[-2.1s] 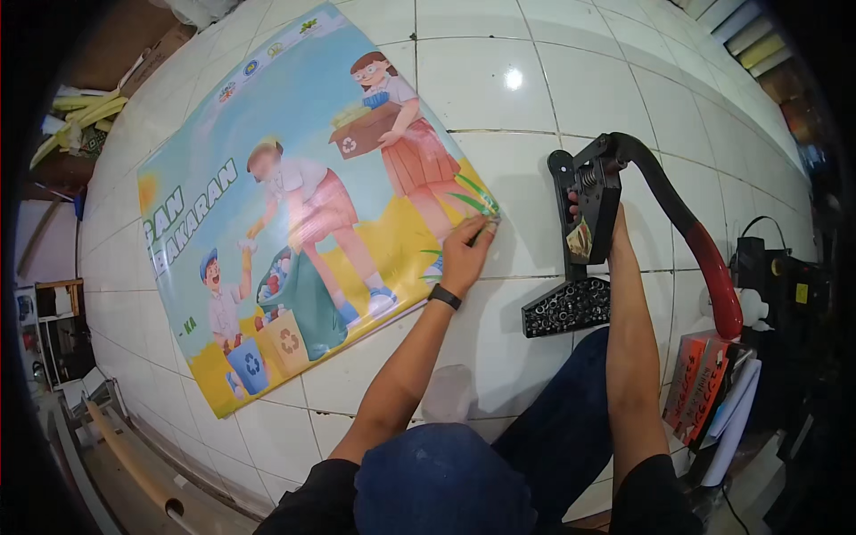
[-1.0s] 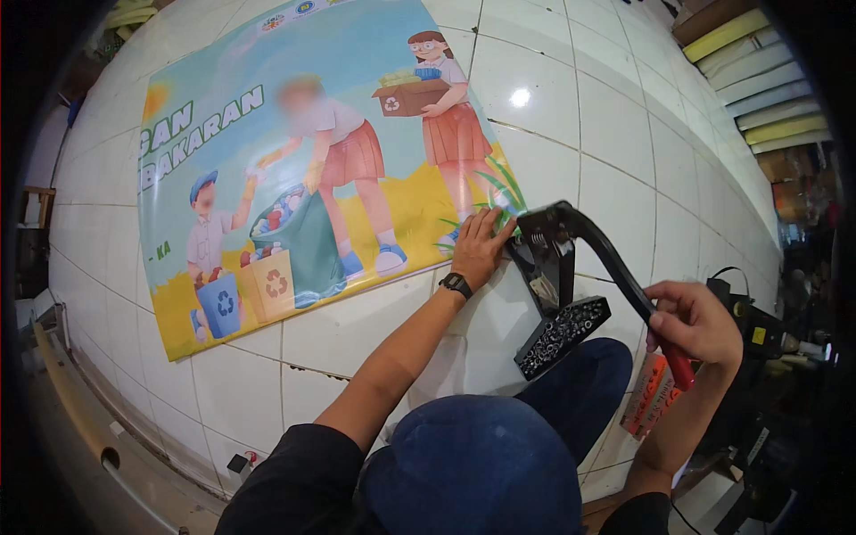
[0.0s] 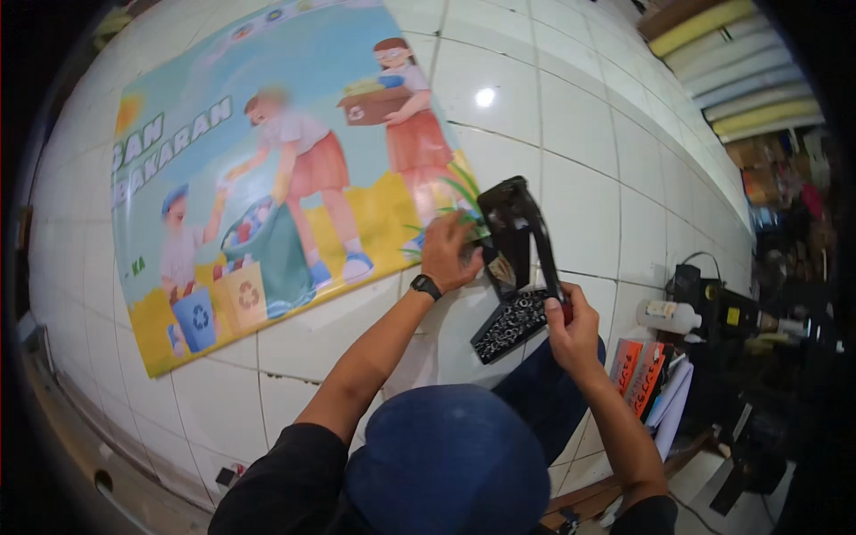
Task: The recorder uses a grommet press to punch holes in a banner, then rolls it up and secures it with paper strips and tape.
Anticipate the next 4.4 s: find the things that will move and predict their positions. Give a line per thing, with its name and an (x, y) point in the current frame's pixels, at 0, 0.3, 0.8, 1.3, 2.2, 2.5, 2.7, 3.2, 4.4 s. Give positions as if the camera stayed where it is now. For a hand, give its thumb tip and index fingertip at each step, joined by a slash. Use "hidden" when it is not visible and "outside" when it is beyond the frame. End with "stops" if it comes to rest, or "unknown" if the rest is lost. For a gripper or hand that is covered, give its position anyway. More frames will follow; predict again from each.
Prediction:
colorful printed banner: (288, 187) (317, 155) (317, 155) (289, 167) (289, 154) (294, 151) (290, 150) (296, 155) (271, 191)
black grommet press with red handle: (515, 254) (528, 270) (522, 261) (533, 271) (533, 271) (525, 262) (521, 263) (498, 298) (472, 257)
left hand: (481, 244)/(481, 227) (549, 159)/(546, 174) (541, 163)/(537, 180) (465, 240)/(475, 213) (180, 165)/(151, 159) (492, 204)/(492, 190) (491, 214)/(485, 211) (476, 220)/(486, 222) (418, 238)/(418, 243)
right hand: (548, 298)/(555, 286) (535, 308)/(545, 299) (526, 300)/(532, 305) (523, 333)/(532, 330) (534, 331)/(537, 326) (537, 252)/(531, 250) (505, 243)/(499, 244) (467, 253)/(459, 263) (520, 321)/(523, 314)

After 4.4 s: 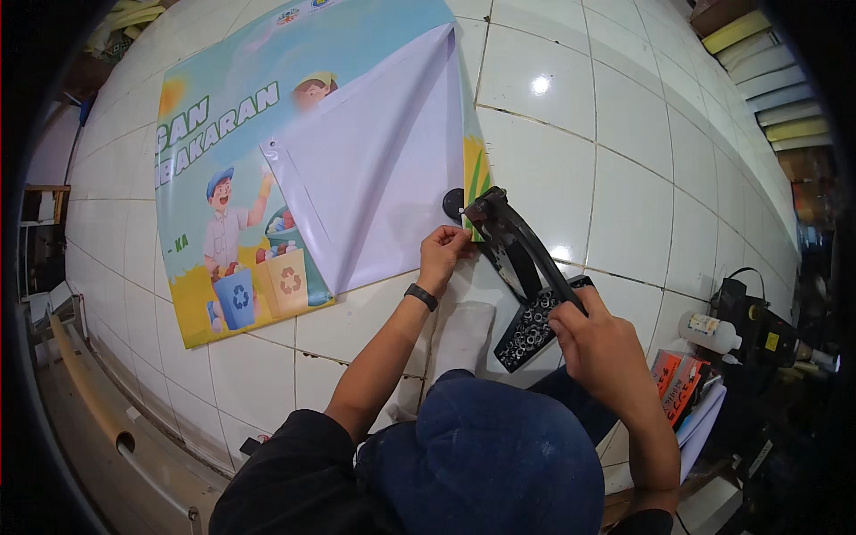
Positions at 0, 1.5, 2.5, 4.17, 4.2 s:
colorful printed banner: (318, 174) (331, 154) (342, 152) (339, 117) (338, 122)
black grommet press with red handle: (519, 261) (554, 327) (536, 327) (629, 184) (629, 184)
left hand: (467, 229)/(466, 234) (300, 225)/(287, 226) (423, 276)/(424, 249) (282, 292)/(276, 267) (267, 287)/(256, 264)
right hand: (561, 328)/(564, 322) (607, 269)/(593, 273) (524, 275)/(501, 274) (514, 240)/(510, 243) (496, 254)/(493, 255)

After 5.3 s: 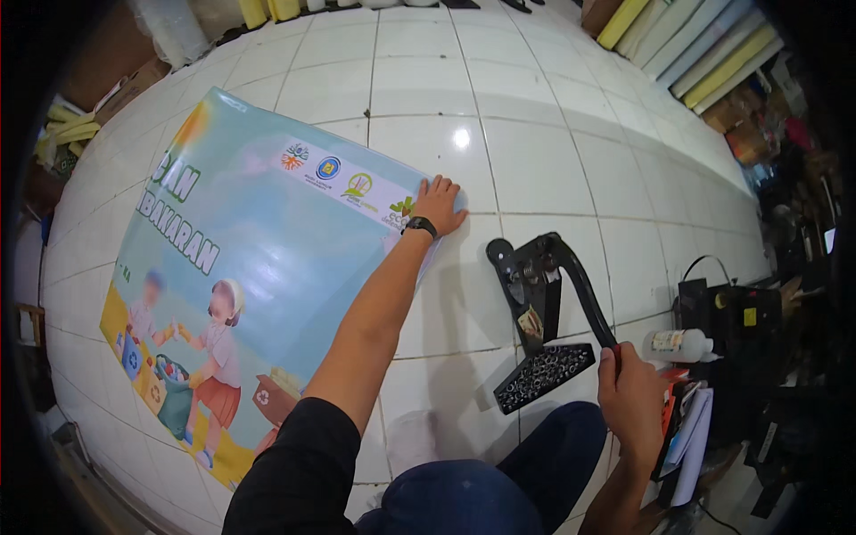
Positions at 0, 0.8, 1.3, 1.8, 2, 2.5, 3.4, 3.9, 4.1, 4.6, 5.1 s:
colorful printed banner: (254, 267) (273, 322) (268, 322) (276, 325) (280, 327) (281, 326) (266, 325) stops
black grommet press with red handle: (542, 301) (513, 350) (505, 349) (491, 348) (490, 349) (486, 368) (486, 368) (486, 368) (486, 368) (486, 368) (456, 375)
left hand: (461, 215)/(455, 187) (460, 325)/(463, 311) (454, 333)/(459, 322) (456, 337)/(458, 330) (459, 337)/(462, 331) (457, 334)/(443, 314) (438, 337)/(430, 317) (438, 336)/(429, 319) (442, 337)/(432, 317) (437, 348)/(433, 324) (433, 343)/(438, 333)
right hand: (608, 353)/(616, 367) (569, 417)/(570, 420) (557, 426)/(560, 424) (545, 421)/(550, 418) (542, 421)/(547, 419) (559, 393)/(529, 373) (484, 321)/(485, 317) (455, 318)/(452, 315) (458, 315)/(452, 312) (457, 314)/(447, 310) (546, 450)/(540, 415)

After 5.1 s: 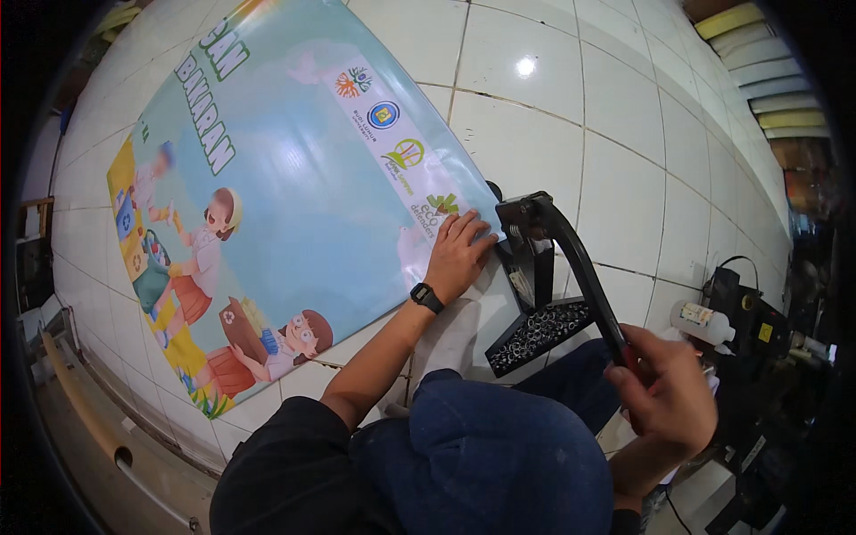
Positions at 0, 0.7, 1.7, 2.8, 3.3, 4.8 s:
colorful printed banner: (292, 194) (294, 199) (285, 193) (265, 177) (271, 189) (261, 194)
black grommet press with red handle: (538, 265) (538, 265) (570, 283) (543, 285) (524, 317) (487, 245)
left hand: (483, 250)/(493, 239) (489, 257)/(501, 245) (468, 253)/(468, 211) (505, 195)/(504, 176) (502, 228)/(504, 221) (439, 219)/(431, 229)
right hand: (618, 384)/(617, 340) (551, 353)/(567, 338) (643, 378)/(605, 391) (568, 245)/(558, 244) (497, 259)/(487, 271) (531, 318)/(533, 258)

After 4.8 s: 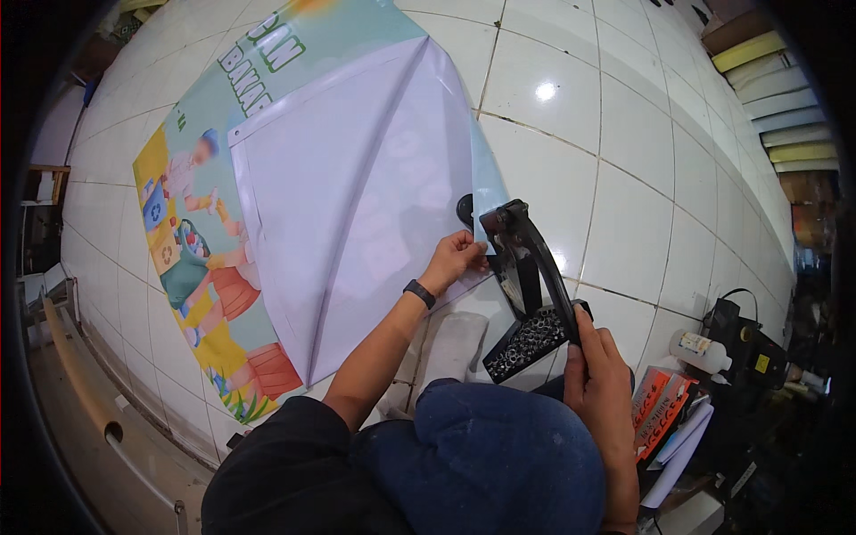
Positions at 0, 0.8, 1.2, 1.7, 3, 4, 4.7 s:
colorful printed banner: (314, 201) (324, 169) (324, 169) (338, 177) (364, 163) (301, 232) (323, 214)
black grommet press with red handle: (528, 274) (495, 282) (507, 275) (599, 321) (546, 479) hidden hidden
rolled white paper sheet: (683, 441) (683, 441) (683, 441) (683, 441) (686, 438) (588, 310) (558, 286)
left hand: (484, 242)/(475, 251) (494, 177)/(518, 197) (464, 190)/(470, 179) (258, 201)/(239, 202) (443, 293)/(448, 274) (452, 322)/(449, 292) (296, 389)/(268, 378)
right hand: (573, 350)/(581, 305) (522, 349)/(539, 329) (559, 343)/(578, 322) (670, 395)/(675, 396) (670, 437)/(682, 439) (624, 299)/(612, 300) (563, 261)/(583, 244)

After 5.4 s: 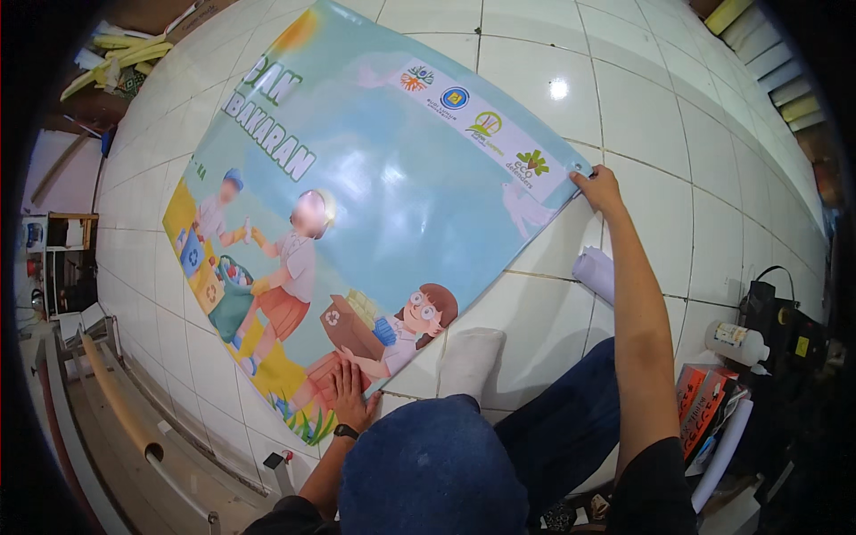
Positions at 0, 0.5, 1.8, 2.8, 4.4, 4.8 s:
colorful printed banner: (361, 214) (410, 190) (386, 193) (389, 194) (407, 176) (408, 180)
left hand: (379, 392)/(353, 365) (358, 346)/(330, 307) (280, 317)/(260, 306) (313, 254)/(313, 254) (381, 229)/(357, 198) (387, 244)/(357, 214)
right hand: (571, 173)/(587, 171) (628, 265)/(631, 268) (635, 276)/(636, 278) (639, 265)/(647, 281) stops

